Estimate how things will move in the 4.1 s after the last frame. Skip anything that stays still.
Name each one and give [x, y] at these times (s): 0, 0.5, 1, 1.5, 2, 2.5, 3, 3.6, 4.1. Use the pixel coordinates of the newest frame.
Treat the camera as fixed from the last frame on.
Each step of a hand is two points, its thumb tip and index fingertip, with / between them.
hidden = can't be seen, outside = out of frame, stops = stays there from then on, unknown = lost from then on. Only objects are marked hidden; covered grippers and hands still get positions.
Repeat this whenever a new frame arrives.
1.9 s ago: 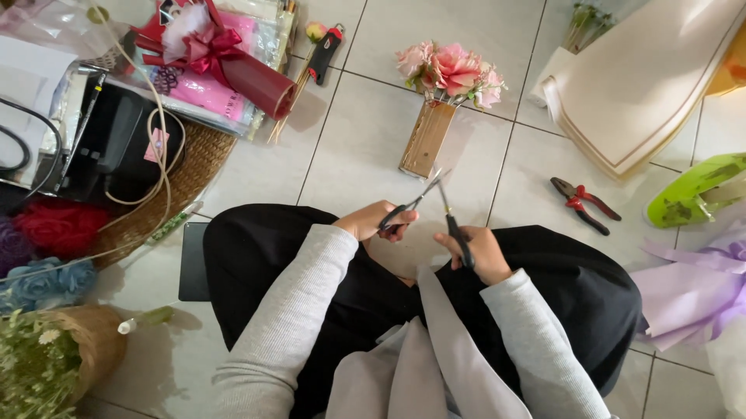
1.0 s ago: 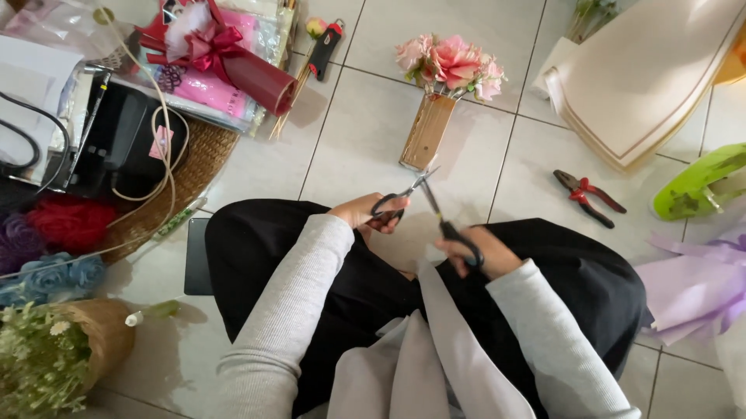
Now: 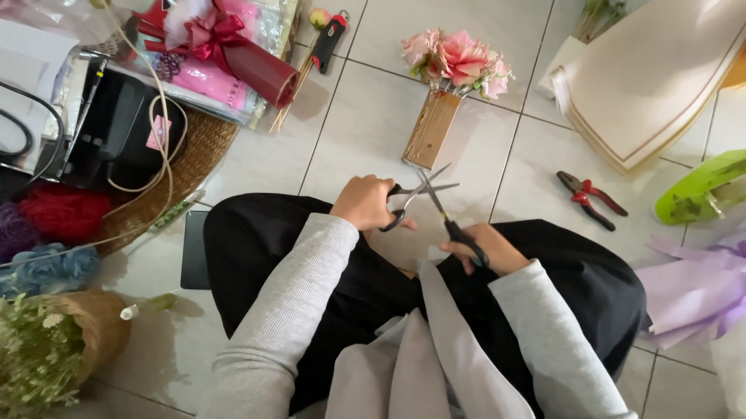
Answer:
black-handled scissors with yellow mark: [448, 221] [462, 222] [450, 221] [454, 221] [462, 217] [469, 201] [473, 206] [458, 208] [463, 214]
left hand: [417, 231]/[386, 205] [423, 231]/[394, 216] [421, 209]/[402, 230] [423, 231]/[381, 217] [421, 233]/[387, 225] [423, 243]/[388, 222] [421, 240]/[390, 217] [428, 222]/[404, 218] [421, 233]/[392, 226]
right hand: [440, 246]/[461, 259] [448, 245]/[468, 250] [441, 242]/[459, 256] [445, 241]/[465, 261] [448, 232]/[459, 242] [450, 223]/[472, 238] [453, 223]/[467, 237] [440, 231]/[463, 242] [449, 234]/[470, 247]

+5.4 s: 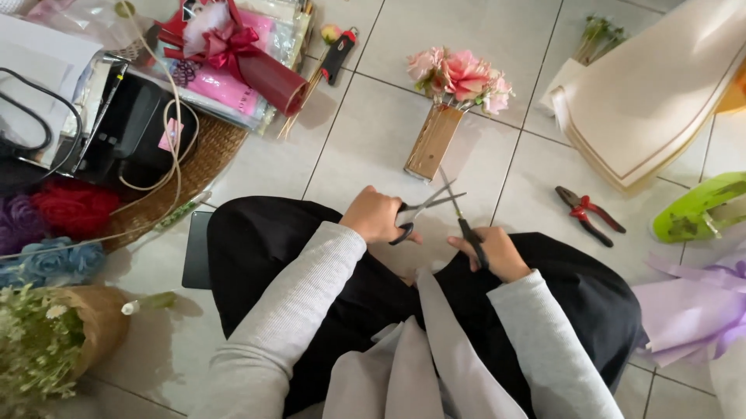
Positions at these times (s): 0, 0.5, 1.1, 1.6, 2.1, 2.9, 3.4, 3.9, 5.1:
black-handled scissors: [420, 207] [416, 189] [413, 203] [408, 210] [415, 198] [415, 211] [412, 198] [420, 201] [416, 185]
black-handled scissors with yellow mark: [462, 221] [498, 205] [457, 226] [451, 233] [456, 225] [460, 221] [482, 209] [470, 210] [499, 204]
left hand: [424, 243]/[392, 222] [415, 221]/[394, 211] [420, 211]/[397, 234] [422, 226]/[391, 237] [424, 233]/[389, 214] [430, 228]/[401, 236] [429, 209]/[409, 225] [424, 227]/[392, 224] [426, 222]/[395, 201]
right hand: [447, 239]/[468, 257] [474, 228]/[490, 238] [446, 249]/[468, 257] [440, 255]/[464, 262] [443, 249]/[470, 255] [448, 243]/[462, 256] [459, 222]/[475, 241] [456, 234]/[480, 241] [476, 224]/[495, 242]

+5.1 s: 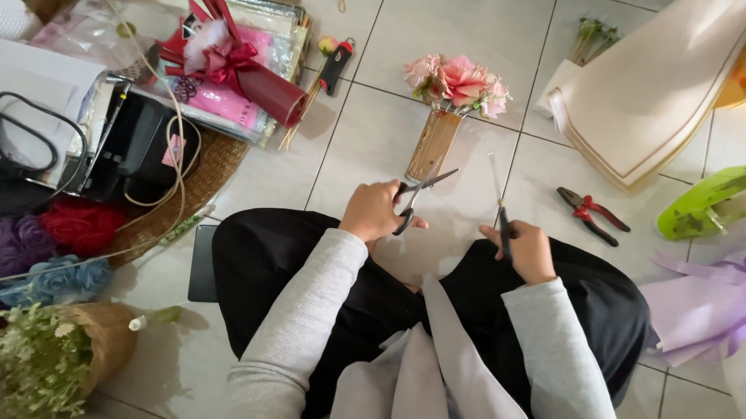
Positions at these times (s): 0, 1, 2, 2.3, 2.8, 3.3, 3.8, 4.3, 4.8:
black-handled scissors: [417, 191] [424, 207] [421, 207] [418, 210] [415, 215] [418, 209] [423, 215] [423, 204] [423, 203]
black-handled scissors with yellow mark: [501, 207] [468, 231] [456, 234] [454, 237] [454, 240] [464, 227] stops
left hand: [429, 227]/[397, 208] [423, 245]/[399, 216] [423, 224]/[406, 245] [426, 225]/[407, 244] [423, 233]/[400, 246] [432, 226]/[406, 236] [431, 222]/[411, 248] [431, 237]/[395, 224] [432, 238]/[396, 218]
right hand: [479, 228]/[499, 245] [452, 251]/[473, 260] [441, 256]/[464, 271] [446, 258]/[467, 276] [450, 263]/[470, 279] [454, 255]/[473, 252] [451, 245]/[472, 255] stops

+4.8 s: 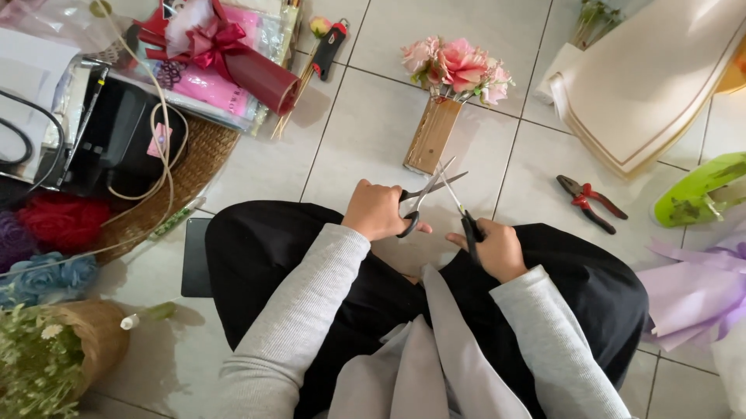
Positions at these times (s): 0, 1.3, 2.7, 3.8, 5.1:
black-handled scissors: [422, 194] [427, 204] [420, 199] [417, 216] [423, 206]
black-handled scissors with yellow mark: [464, 214] [473, 211] [459, 226] [468, 224] [471, 238]
left hand: [431, 230]/[394, 210] [429, 240]/[400, 220] [422, 207]/[408, 238] [429, 229]/[402, 242] [425, 249]/[396, 219]
right hand: [449, 237]/[475, 242] [457, 232]/[475, 244] [450, 250]/[471, 261] [458, 246]/[481, 264] [455, 254]/[478, 266]

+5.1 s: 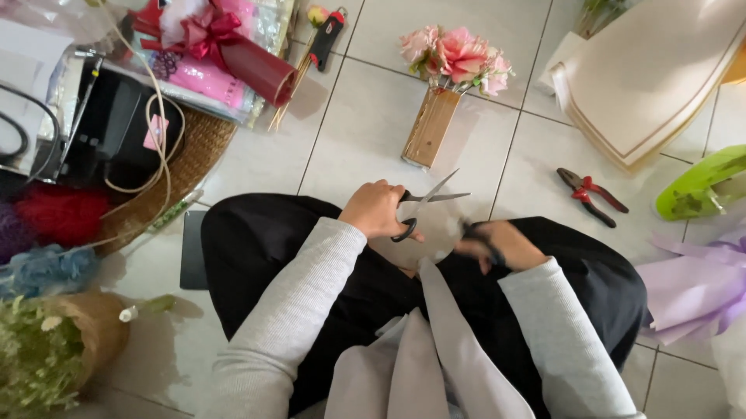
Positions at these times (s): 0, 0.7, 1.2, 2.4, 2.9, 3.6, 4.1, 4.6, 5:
black-handled scissors: [421, 199] [420, 201] [418, 202] [413, 198] [436, 228] [478, 315] [433, 242] [433, 160] [425, 178]
black-handled scissors with yellow mark: [469, 232] [469, 207] [463, 213] [460, 220] [461, 252] [528, 329] [502, 277] [476, 198] [482, 193]
left hand: [423, 242]/[394, 212] [424, 212]/[409, 235] [426, 212]/[404, 235] [419, 231]/[387, 221] [433, 257]/[411, 242] [444, 383]/[459, 334] [434, 307]/[393, 262] [432, 179]/[405, 198] [430, 203]/[401, 210]
right hand: [452, 247]/[475, 260] [461, 227]/[474, 245] [456, 236]/[475, 251] [446, 242]/[470, 253] [453, 277]/[472, 284] [482, 342]/[511, 365] [467, 315]/[510, 344] [456, 225]/[493, 264] [469, 215]/[487, 237]

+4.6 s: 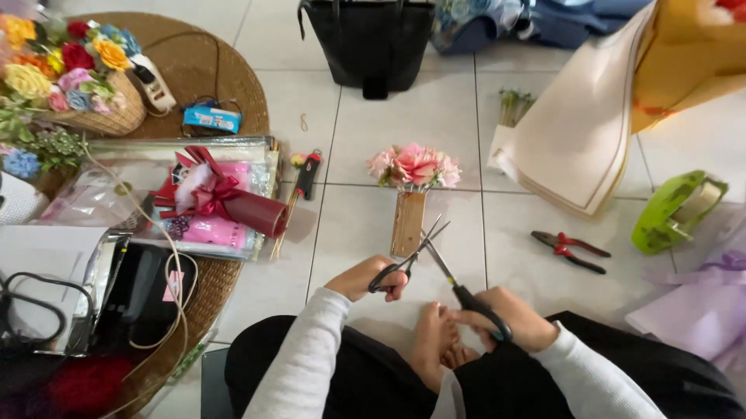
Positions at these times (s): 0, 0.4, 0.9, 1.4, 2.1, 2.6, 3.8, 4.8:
black-handled scissors: [409, 260] [408, 276] [412, 275] [410, 278] [407, 277] [398, 263] [403, 284] [393, 240]
black-handled scissors with yellow mark: [455, 285] [463, 276] [461, 283] [453, 289] [450, 283] [476, 271] [457, 285] [443, 284]
left hand: [412, 277]/[395, 298] [418, 298]/[395, 309] [411, 293]/[399, 317] [417, 298]/[392, 314] [417, 318]/[385, 303] [415, 293]/[388, 290] [416, 300]/[390, 310] [381, 265]/[370, 240]
right hand: [444, 314]/[488, 344] [457, 299]/[479, 317] [452, 307]/[474, 326] [453, 316]/[463, 328] [444, 311]/[459, 326] [465, 301]/[480, 299] [450, 313]/[474, 323] [436, 306]/[450, 331]

